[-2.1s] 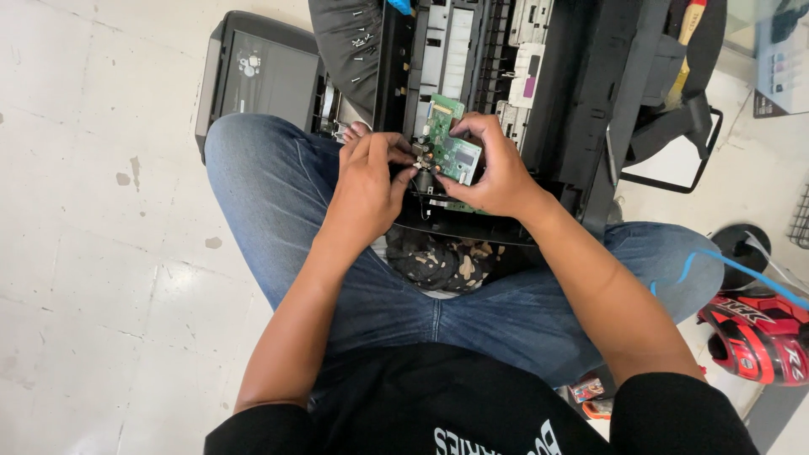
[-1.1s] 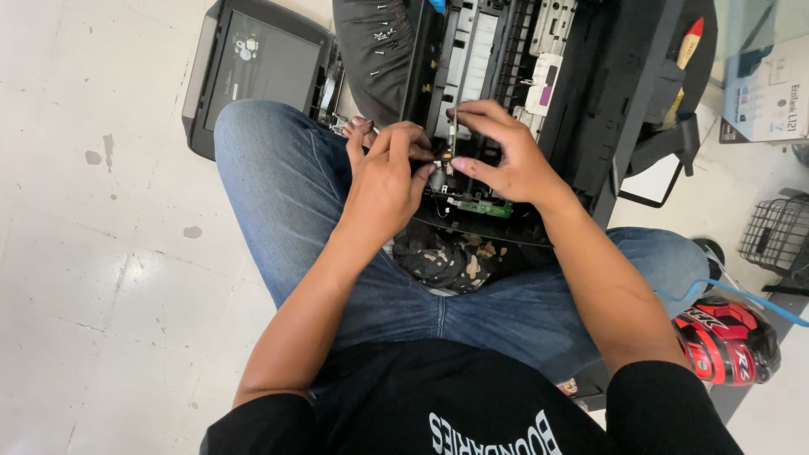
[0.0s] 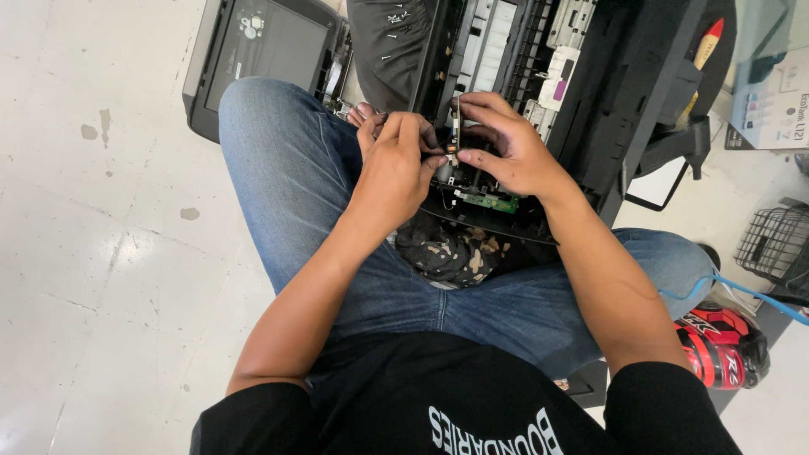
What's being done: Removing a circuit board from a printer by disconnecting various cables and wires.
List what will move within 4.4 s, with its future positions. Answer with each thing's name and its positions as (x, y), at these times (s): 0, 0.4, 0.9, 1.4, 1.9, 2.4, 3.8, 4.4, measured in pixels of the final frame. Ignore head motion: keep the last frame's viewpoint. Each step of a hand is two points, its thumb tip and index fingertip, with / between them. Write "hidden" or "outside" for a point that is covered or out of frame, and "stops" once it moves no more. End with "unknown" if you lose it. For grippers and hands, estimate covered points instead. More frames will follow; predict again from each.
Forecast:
green circuit board: (456, 128) (453, 128) (456, 128) (457, 128) (457, 130) (456, 129) (456, 130) (493, 119)
right hand: (455, 157)/(455, 108) (456, 158)/(455, 108) (455, 156)/(455, 108) (455, 155)/(457, 106) (456, 161)/(458, 108) (455, 161)/(457, 108) (454, 165)/(455, 111) (508, 151)/(496, 96)

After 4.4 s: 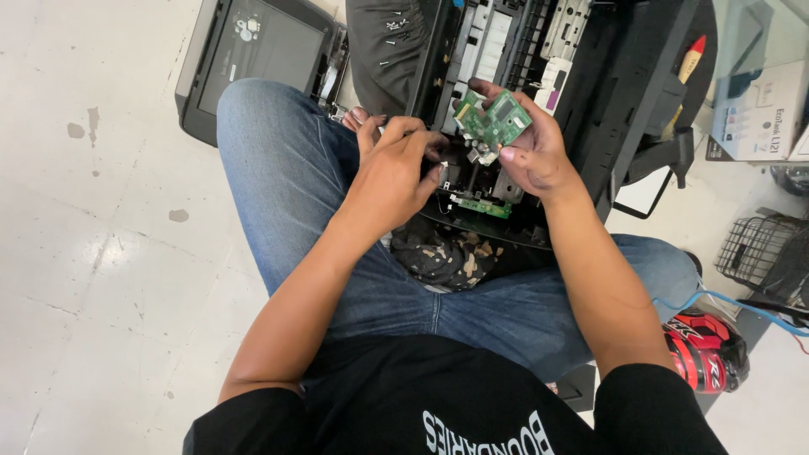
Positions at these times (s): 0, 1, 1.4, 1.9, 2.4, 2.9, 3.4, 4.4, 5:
green circuit board: (490, 124) (487, 126) (488, 127) (487, 128) (486, 129) (481, 130) (469, 126) (458, 134) (459, 127)
left hand: (438, 172)/(439, 141) (432, 166)/(441, 153) (428, 168)/(439, 161) (430, 168)/(432, 150) (432, 169)/(431, 150) (433, 170)/(435, 155) (436, 169)/(441, 159) (434, 168)/(431, 146) (434, 168)/(428, 150)
right hand: (505, 156)/(494, 101) (493, 160)/(500, 106) (490, 159)/(500, 107) (489, 160)/(500, 109) (487, 161)/(498, 112) (482, 162)/(493, 114) (474, 157)/(475, 109) (458, 171)/(461, 117) (462, 165)/(467, 111)

